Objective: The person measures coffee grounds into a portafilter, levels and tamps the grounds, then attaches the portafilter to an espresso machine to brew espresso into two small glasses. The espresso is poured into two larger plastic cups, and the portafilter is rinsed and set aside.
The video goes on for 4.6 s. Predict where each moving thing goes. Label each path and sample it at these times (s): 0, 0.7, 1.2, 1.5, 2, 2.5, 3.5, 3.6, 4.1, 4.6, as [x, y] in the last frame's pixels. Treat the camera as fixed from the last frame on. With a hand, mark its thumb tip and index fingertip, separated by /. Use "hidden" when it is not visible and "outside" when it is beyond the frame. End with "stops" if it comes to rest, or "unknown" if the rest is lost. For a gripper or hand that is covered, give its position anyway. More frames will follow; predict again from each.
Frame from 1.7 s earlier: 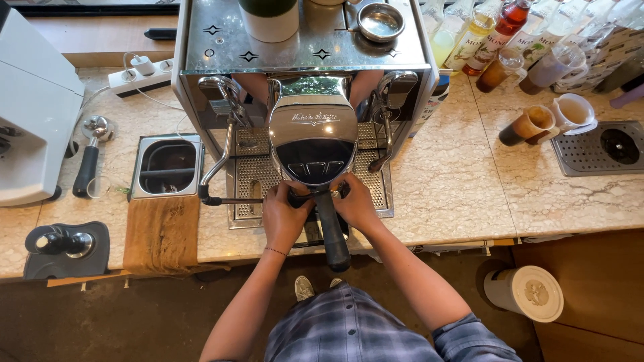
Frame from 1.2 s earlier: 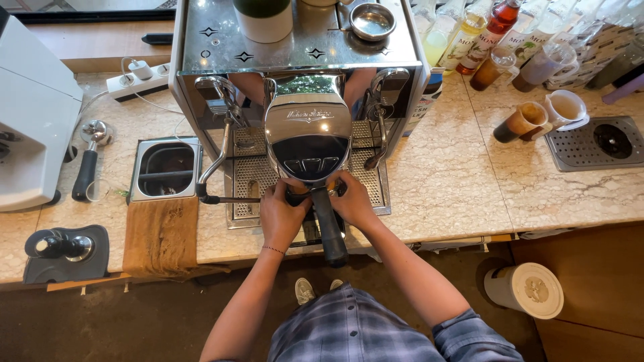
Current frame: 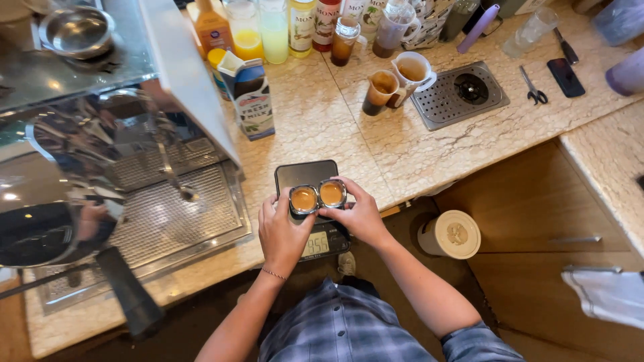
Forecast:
black digital scale: [313, 209] [373, 157] stops
small clear shot glass: [332, 193] [386, 138] [383, 139] [399, 121] [408, 66] [389, 79] [391, 76] [391, 76] [387, 80] [391, 75]
small clear shot glass: [304, 199] [367, 146] [364, 147] [363, 147] [369, 146] stops
left hand: [315, 219]/[290, 193] [377, 157]/[353, 143] [371, 162]/[350, 143] [366, 164]/[354, 143] [369, 163]/[355, 135] [364, 176]/[343, 154] [365, 178]/[346, 158] [366, 178]/[347, 157] [368, 178]/[349, 157] [370, 175]/[350, 152]
right hand: [319, 217]/[330, 181] [381, 154]/[381, 130] [382, 155]/[383, 132] [391, 137]/[399, 115] [413, 77]/[411, 56] [404, 75]/[392, 69] [392, 83]/[389, 69] [393, 82]/[391, 69] [391, 89]/[382, 73] [390, 79]/[389, 62]

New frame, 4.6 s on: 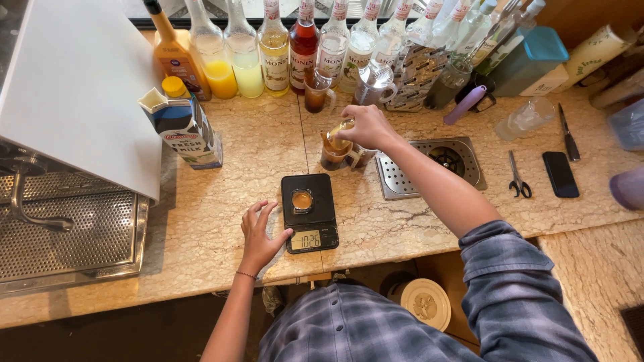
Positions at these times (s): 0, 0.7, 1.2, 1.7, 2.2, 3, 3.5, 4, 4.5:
small clear shot glass: [340, 134] [350, 124] [346, 128] [347, 129] [345, 131] [398, 103] [460, 158] [451, 155] [455, 161]
left hand: [293, 232]/[278, 203] [295, 227]/[277, 196] [293, 228]/[275, 197] [297, 226]/[279, 194] [295, 228]/[278, 195] [294, 226]/[277, 195] [287, 225]/[276, 194] [278, 228]/[267, 192] [283, 235]/[269, 202]
right hand: [336, 138]/[342, 120] [351, 116]/[357, 114] [345, 118]/[355, 119] [347, 117]/[355, 123] [346, 121]/[356, 121] [414, 89]/[403, 99] [454, 155]/[467, 145] [454, 165]/[458, 158] [446, 160]/[470, 159]

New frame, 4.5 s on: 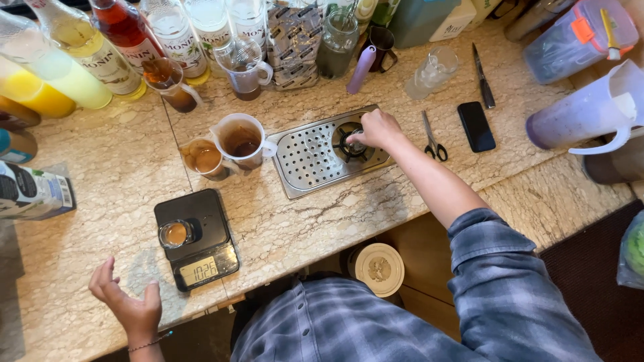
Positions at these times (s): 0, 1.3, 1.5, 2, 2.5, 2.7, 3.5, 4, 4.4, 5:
left hand: [146, 289]/[111, 260] [154, 296]/[118, 271] [156, 296]/[122, 270] [162, 296]/[129, 269] stops
right hand: [344, 143]/[371, 137] [374, 133]/[345, 131] [374, 133]/[346, 132] [371, 140]/[347, 131] [377, 136]/[347, 131] [375, 135]/[348, 132] [372, 131]/[345, 130] [372, 131]/[344, 134] [365, 142]/[361, 136] [356, 148]/[367, 138]

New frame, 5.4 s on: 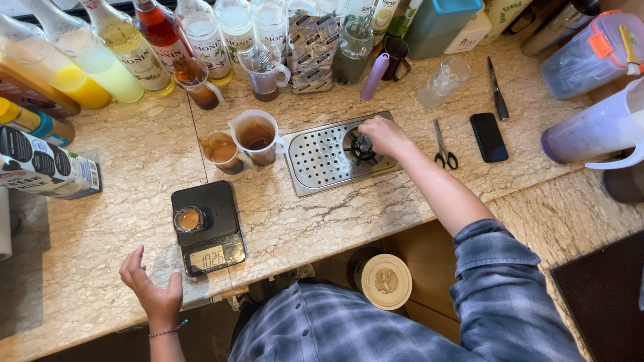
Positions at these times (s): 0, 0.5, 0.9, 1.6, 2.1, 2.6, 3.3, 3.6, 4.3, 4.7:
small clear shot glass: [363, 145] [363, 146] [368, 144] [370, 143] [362, 148] [340, 136] [345, 144] [357, 136] [342, 144] [354, 139]
left hand: [174, 274]/[144, 248] [174, 271]/[145, 244] [176, 268]/[149, 239] [171, 273]/[142, 245] [171, 273]/[140, 247] [164, 283]/[130, 257] [164, 281]/[131, 255] stops
right hand: [383, 136]/[364, 138] [369, 152]/[358, 133] [367, 154]/[364, 125] [382, 169]/[372, 162] [376, 148]/[359, 139] [335, 138]/[349, 126] [347, 135]/[351, 141] [364, 123]/[356, 141] [344, 148]/[348, 137] [361, 132]/[361, 143]

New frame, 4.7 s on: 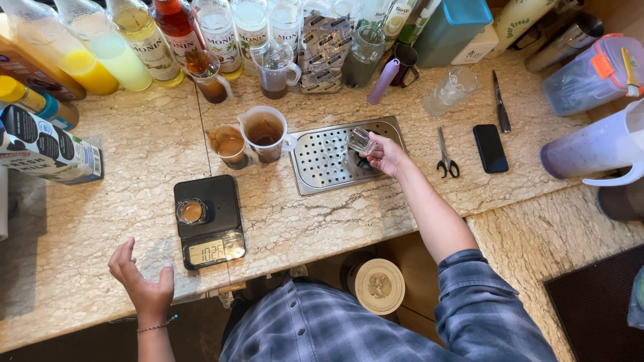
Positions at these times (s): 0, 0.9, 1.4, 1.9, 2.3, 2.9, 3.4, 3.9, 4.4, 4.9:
small clear shot glass: [361, 142] [348, 150] [362, 141] [355, 142] [325, 151] [323, 145] stops
small clear shot glass: [191, 211] [191, 211] [191, 211] [191, 211] [191, 211] [193, 211] [241, 135] [236, 125] [214, 138] [220, 137]
left hand: [165, 269]/[134, 241] [164, 273]/[132, 245] [164, 272]/[133, 244] [171, 264]/[143, 237] [181, 259]/[154, 230] [178, 243]/[160, 209] [185, 208]/[180, 177] [174, 225]/[160, 191] [166, 229]/[151, 200] [169, 229]/[153, 200]
right hand: [367, 135]/[367, 146] [351, 159]/[357, 141] [370, 132]/[368, 146] [359, 133]/[364, 138] [322, 165]/[328, 126] [193, 233]/[191, 200] [244, 157]/[244, 128] [251, 135]/[235, 116] [234, 139]/[212, 135] [219, 148]/[227, 131]

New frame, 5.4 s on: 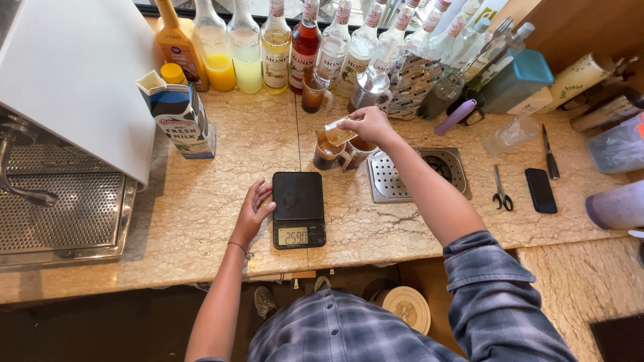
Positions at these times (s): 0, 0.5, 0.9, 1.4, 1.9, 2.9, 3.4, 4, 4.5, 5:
right hand: [339, 129]/[345, 124] [344, 123]/[349, 119] [342, 124]/[350, 117] [342, 135]/[348, 114] [349, 147]/[343, 123] [343, 141]/[349, 119] [352, 119]/[359, 132] [337, 124]/[348, 125] [334, 131]/[347, 120] [341, 150]/[332, 126]

